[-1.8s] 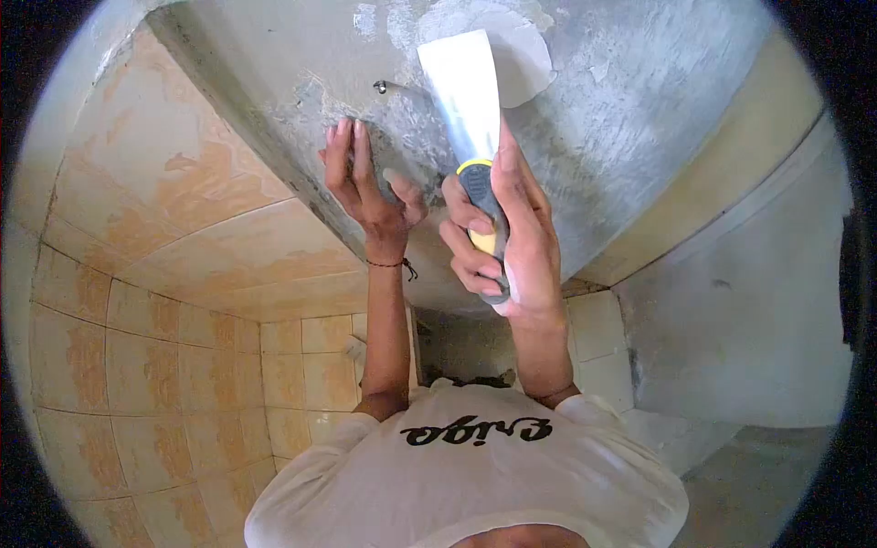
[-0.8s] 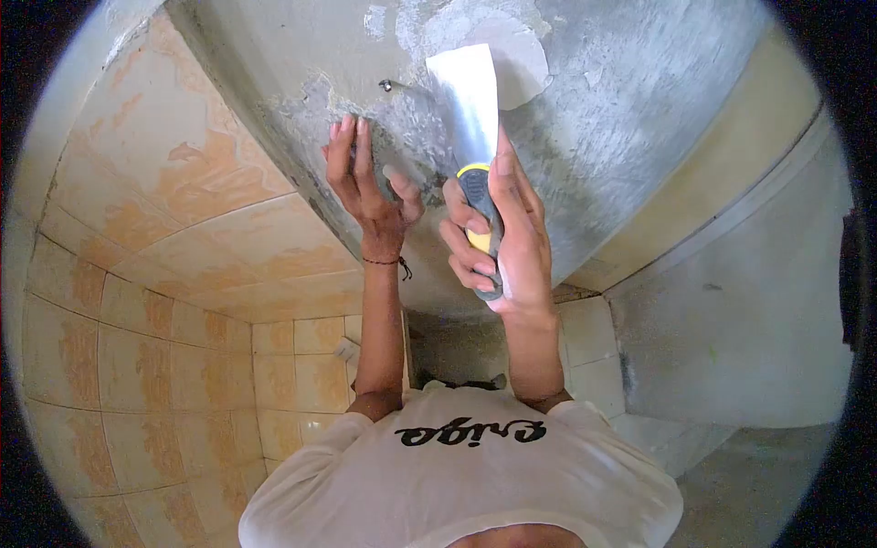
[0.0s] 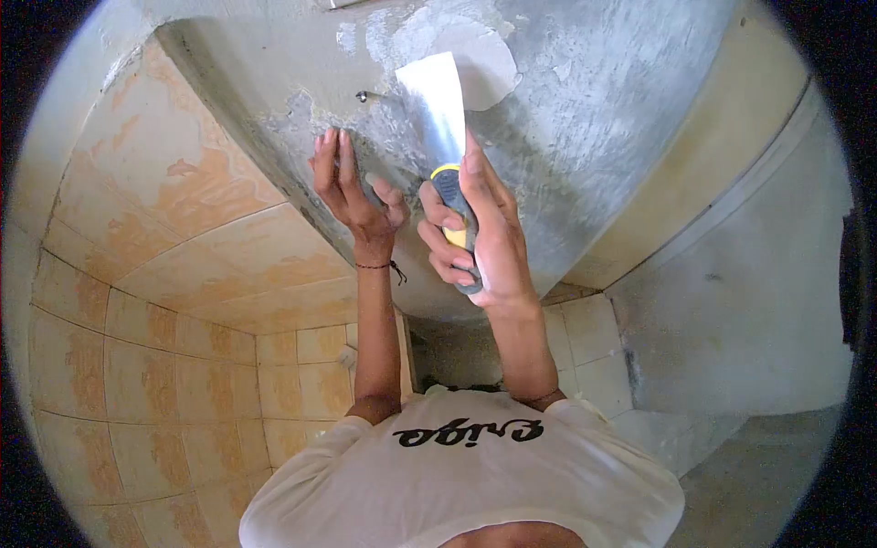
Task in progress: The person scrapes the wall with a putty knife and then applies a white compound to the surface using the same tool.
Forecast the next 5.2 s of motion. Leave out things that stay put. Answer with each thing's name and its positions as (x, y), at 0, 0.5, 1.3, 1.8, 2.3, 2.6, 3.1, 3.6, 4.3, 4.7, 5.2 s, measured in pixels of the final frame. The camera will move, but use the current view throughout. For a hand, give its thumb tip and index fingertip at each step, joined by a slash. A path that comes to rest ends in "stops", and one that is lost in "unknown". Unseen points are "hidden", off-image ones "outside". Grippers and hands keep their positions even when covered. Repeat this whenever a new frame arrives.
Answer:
putty knife with gray and yellow handle: (447, 169) (445, 168) (433, 167) (444, 159) (527, 172) (492, 185) (476, 192) (473, 180) (484, 162) stops
right hand: (478, 153)/(443, 117) (472, 154)/(441, 118) (464, 155)/(421, 126) (473, 149)/(443, 185) (554, 175)/(519, 150) (513, 190)/(485, 183) (510, 199)/(483, 149) (493, 180)/(468, 147) (508, 166)/(487, 133) stops

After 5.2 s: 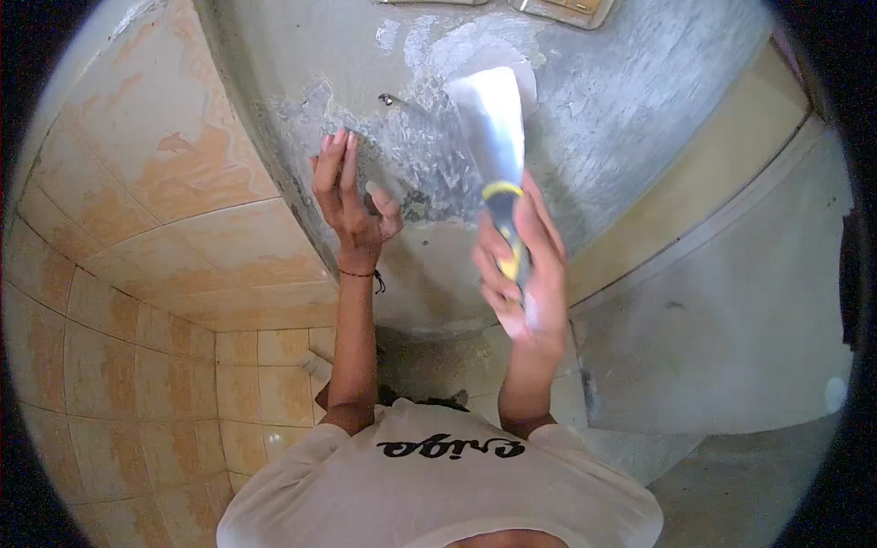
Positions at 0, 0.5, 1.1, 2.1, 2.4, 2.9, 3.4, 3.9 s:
putty knife with gray and yellow handle: (502, 186) (508, 195) (505, 190) (519, 194) (516, 201) (513, 210) (546, 195) (517, 169)
left hand: (379, 182)/(350, 136) (380, 182)/(351, 137) (379, 182)/(352, 138) (381, 183)/(352, 137) (378, 183)/(352, 137) (390, 154)/(357, 97) (432, 142)/(369, 77) (421, 141)/(362, 78)
right hand: (531, 191)/(503, 154) (536, 205)/(509, 161) (533, 202)/(506, 161) (545, 200)/(518, 158) (543, 214)/(515, 172) (551, 217)/(513, 170) (578, 202)/(534, 151) (553, 175)/(510, 125)

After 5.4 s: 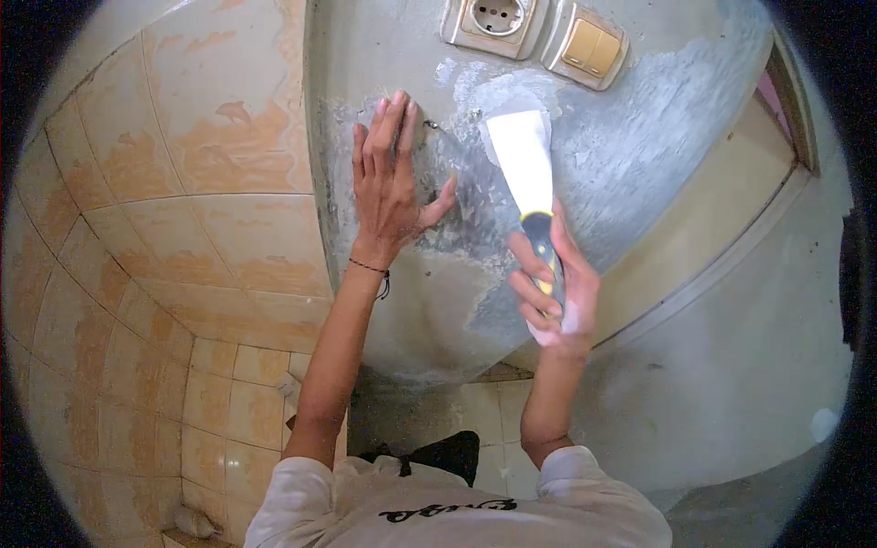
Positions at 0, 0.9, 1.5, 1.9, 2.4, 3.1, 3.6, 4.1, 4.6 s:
putty knife with gray and yellow handle: (536, 215) (536, 226) (504, 204) (513, 216) (518, 221) (514, 209) (529, 228) (515, 203) (533, 226)
right hand: (557, 215)/(532, 179) (560, 236)/(539, 199) (532, 218)/(508, 186) (539, 221)/(511, 187) (548, 232)/(524, 200) (543, 220)/(519, 183) (554, 234)/(530, 197) (542, 214)/(522, 178) (555, 228)/(535, 191)

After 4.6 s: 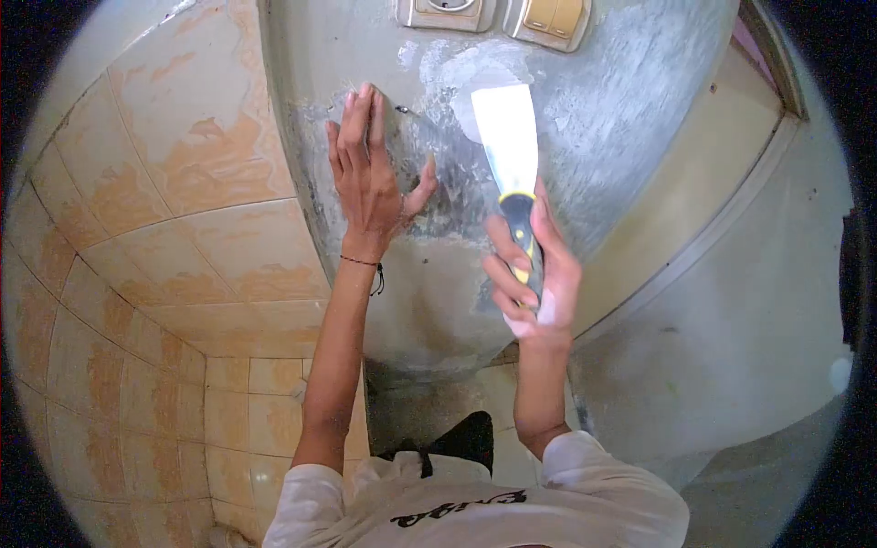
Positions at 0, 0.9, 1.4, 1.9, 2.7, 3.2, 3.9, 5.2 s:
putty knife with gray and yellow handle: (517, 196) (501, 180) (506, 197) (489, 172) (509, 180) (508, 188) (491, 171) (508, 195)
right hand: (539, 195)/(513, 160) (533, 189)/(506, 156) (534, 199)/(504, 163) (523, 181)/(498, 152) (538, 188)/(512, 157) (540, 196)/(514, 160) (529, 187)/(504, 153) (534, 195)/(509, 160)

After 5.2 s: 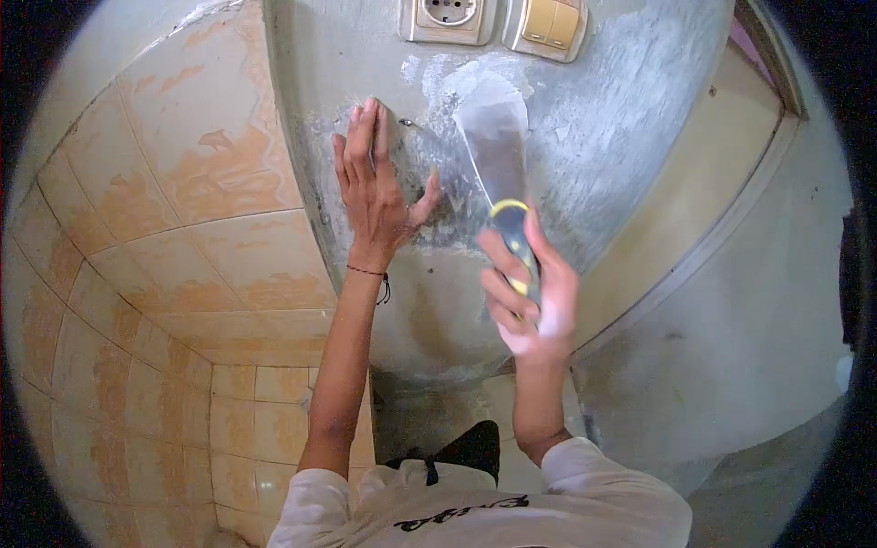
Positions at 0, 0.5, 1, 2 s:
putty knife with gray and yellow handle: (508, 205) (492, 183) (499, 218) (498, 210)

